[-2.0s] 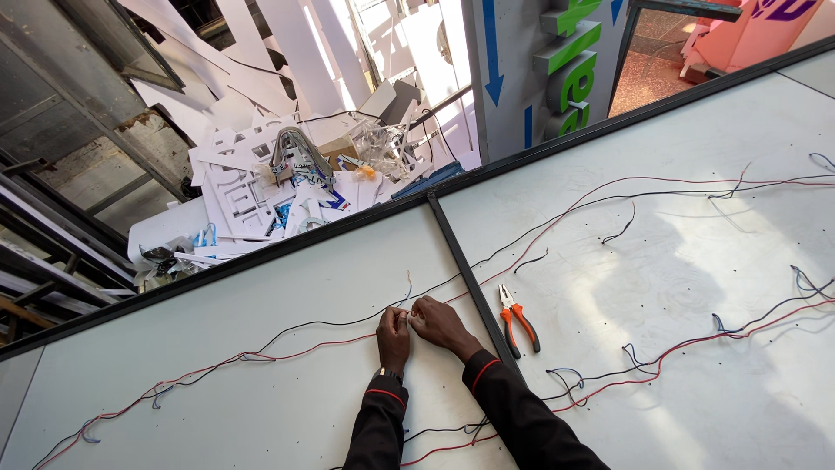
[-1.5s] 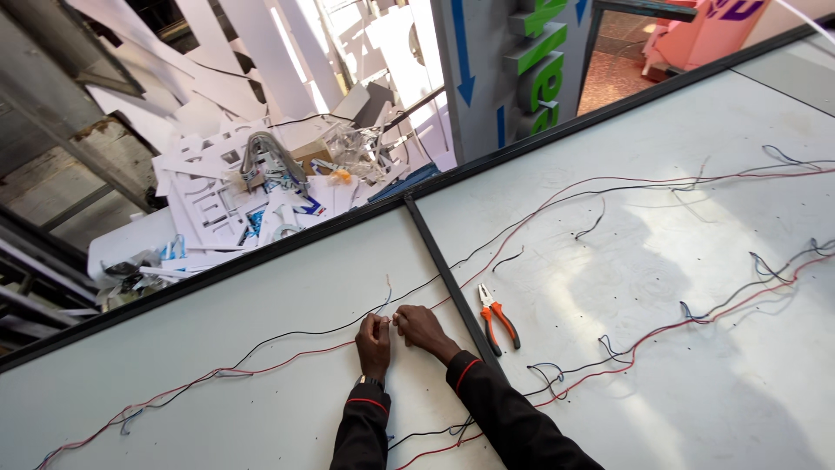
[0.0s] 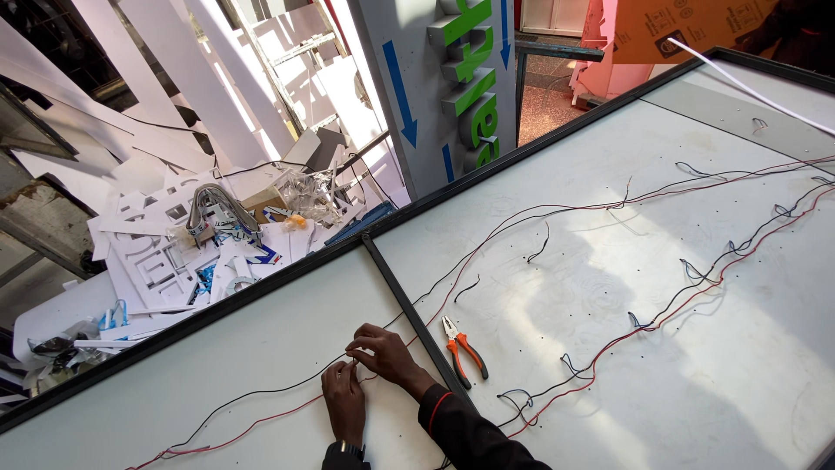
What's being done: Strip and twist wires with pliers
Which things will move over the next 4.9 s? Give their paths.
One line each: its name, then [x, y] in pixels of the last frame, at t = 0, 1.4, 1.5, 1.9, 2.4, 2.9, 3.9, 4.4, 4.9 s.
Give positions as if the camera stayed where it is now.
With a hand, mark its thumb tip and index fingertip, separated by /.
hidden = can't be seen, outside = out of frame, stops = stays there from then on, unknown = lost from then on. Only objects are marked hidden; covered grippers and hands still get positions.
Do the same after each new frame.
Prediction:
left hand: [355, 365]/[357, 356] [354, 343]/[360, 351] [354, 341]/[362, 350] [364, 345]/[365, 349] [363, 354]/[363, 353] [369, 348]/[362, 355] [353, 347]/[361, 343] [359, 349]/[364, 344] [370, 349]/[369, 349]
right hand: [337, 354]/[337, 350] [340, 346]/[345, 347] [339, 344]/[343, 344] [344, 340]/[346, 337] [344, 348]/[343, 343] [344, 345]/[345, 341] [345, 355]/[349, 354] [352, 336]/[362, 347] [355, 341]/[359, 345]

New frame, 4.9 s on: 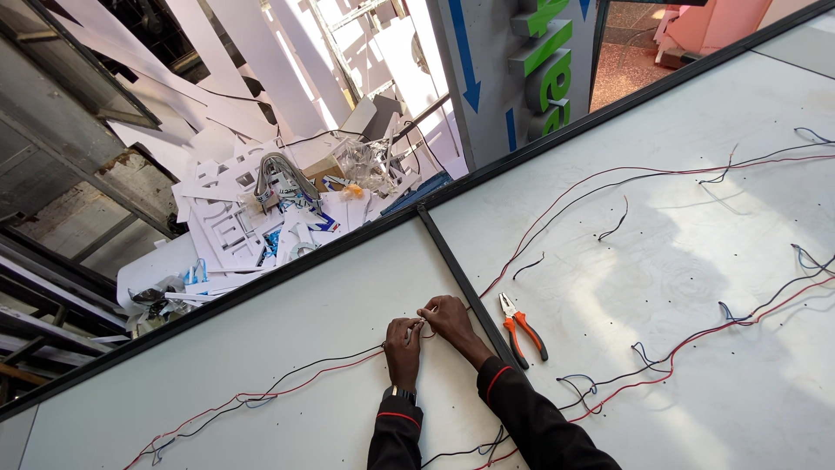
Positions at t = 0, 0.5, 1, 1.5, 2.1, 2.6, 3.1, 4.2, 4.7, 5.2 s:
left hand: [426, 319]/[425, 319] [417, 315]/[420, 320] [409, 317]/[417, 323] [407, 316]/[415, 323] [419, 314]/[424, 321] [418, 321]/[425, 307] [409, 318]/[415, 314] [407, 315]/[413, 314] [404, 316]/[409, 319] [412, 315]/[418, 316]
right hand: [411, 310]/[415, 314] [411, 306]/[416, 296] [403, 307]/[425, 324] [407, 325]/[407, 323] [410, 308]/[405, 308] [411, 305]/[416, 311] [400, 323]/[410, 324] [413, 303]/[413, 307] [402, 330]/[401, 324] [412, 308]/[414, 311]

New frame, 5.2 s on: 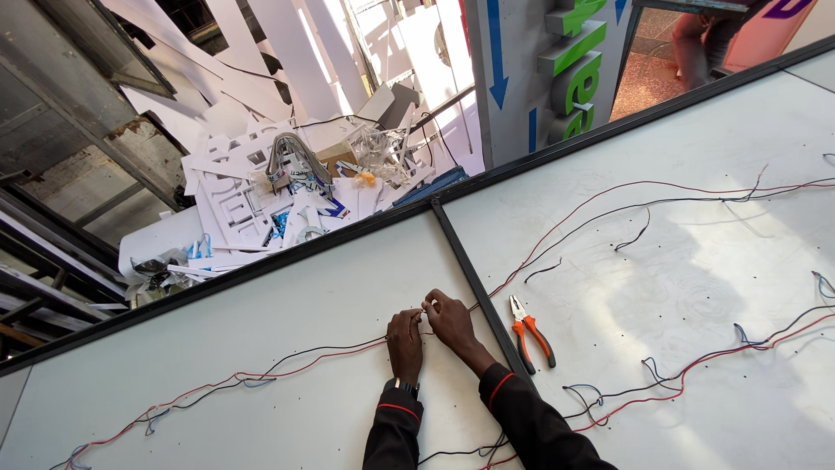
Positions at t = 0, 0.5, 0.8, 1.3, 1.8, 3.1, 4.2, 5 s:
right hand: [421, 302]/[422, 305] [423, 298]/[420, 292] [427, 315]/[407, 308] [409, 308]/[413, 310] [417, 303]/[416, 299] [411, 310]/[420, 315] [416, 311]/[415, 328] [410, 313]/[414, 320]

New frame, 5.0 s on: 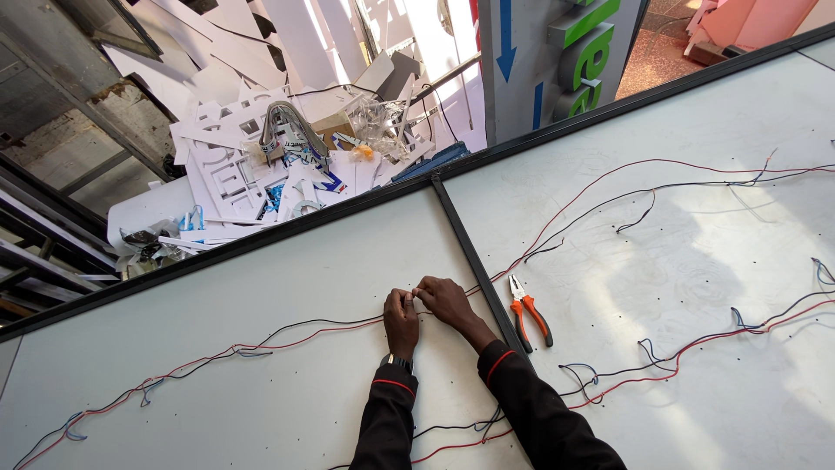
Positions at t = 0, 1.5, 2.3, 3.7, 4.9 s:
long red and black wire pair: [415, 295] [443, 295] [443, 295] [443, 295] [525, 256]
left hand: [410, 288]/[413, 296] [440, 369]/[412, 343] [458, 300]/[435, 282] [494, 312]/[492, 272] [529, 256]/[527, 249]
right hand: [407, 289]/[411, 297] [453, 347]/[452, 326] [446, 344]/[465, 348] [487, 362]/[472, 325] [542, 258]/[536, 247]

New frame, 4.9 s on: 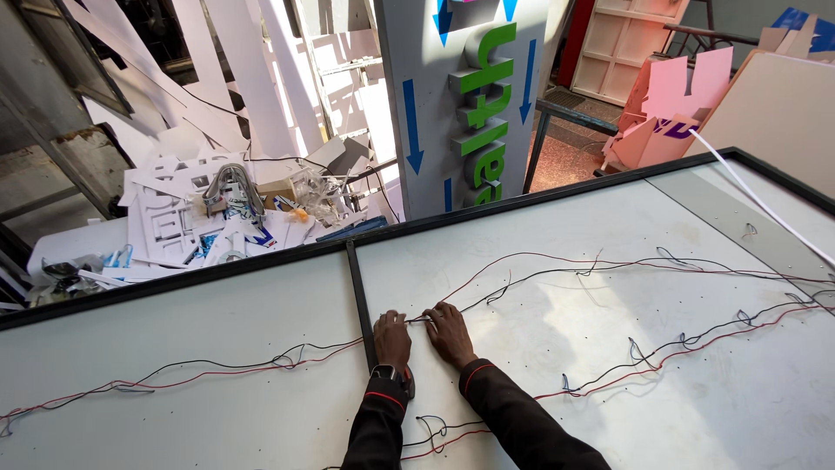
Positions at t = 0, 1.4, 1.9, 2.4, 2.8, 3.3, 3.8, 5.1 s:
orange-handled pliers: hidden [452, 342] [460, 345] [443, 320] [438, 321] [440, 317] [441, 316] [451, 320]
left hand: [409, 317]/[410, 310] [421, 318]/[420, 317] [422, 310]/[421, 315] [428, 309]/[426, 315] [412, 305]/[413, 313] [392, 309]/[407, 306] [393, 325]/[403, 306] [391, 303]/[397, 304]
right hand: [416, 318]/[413, 309] [450, 352]/[447, 352] [449, 367]/[455, 358] [439, 347]/[429, 330] [426, 335]/[428, 334] [438, 340]/[447, 322] [439, 329]/[455, 318] [450, 342]/[461, 338]

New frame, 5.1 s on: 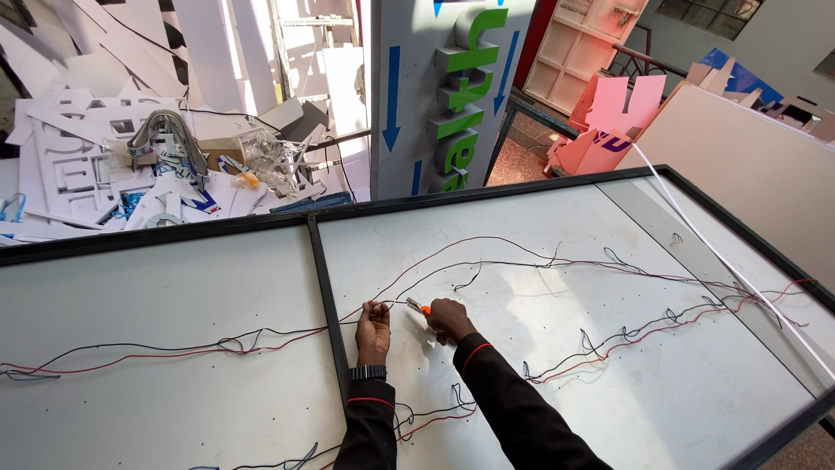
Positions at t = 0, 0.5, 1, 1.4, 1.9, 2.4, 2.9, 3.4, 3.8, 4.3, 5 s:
orange-handled pliers: [424, 309] [400, 295] [399, 298] [396, 300] [396, 299] [399, 295] [427, 301] [460, 306] stops
left hand: [361, 289]/[368, 290] [369, 293]/[373, 293] [374, 302]/[382, 300] [331, 309]/[350, 286] [334, 308]/[352, 294] [341, 303]/[358, 292] [370, 287]/[374, 286] [383, 304]/[391, 297] [389, 304]/[392, 302] [395, 305]/[393, 304] [389, 299]/[389, 293]
right hand: [422, 332]/[431, 327] [396, 308]/[409, 303] [388, 315]/[408, 311] [397, 313]/[408, 305] [393, 313]/[410, 305] [394, 310]/[411, 300] [417, 307]/[416, 302] [376, 315]/[380, 300] [390, 303]/[390, 301] [393, 300]/[393, 318] [394, 308]/[408, 331]

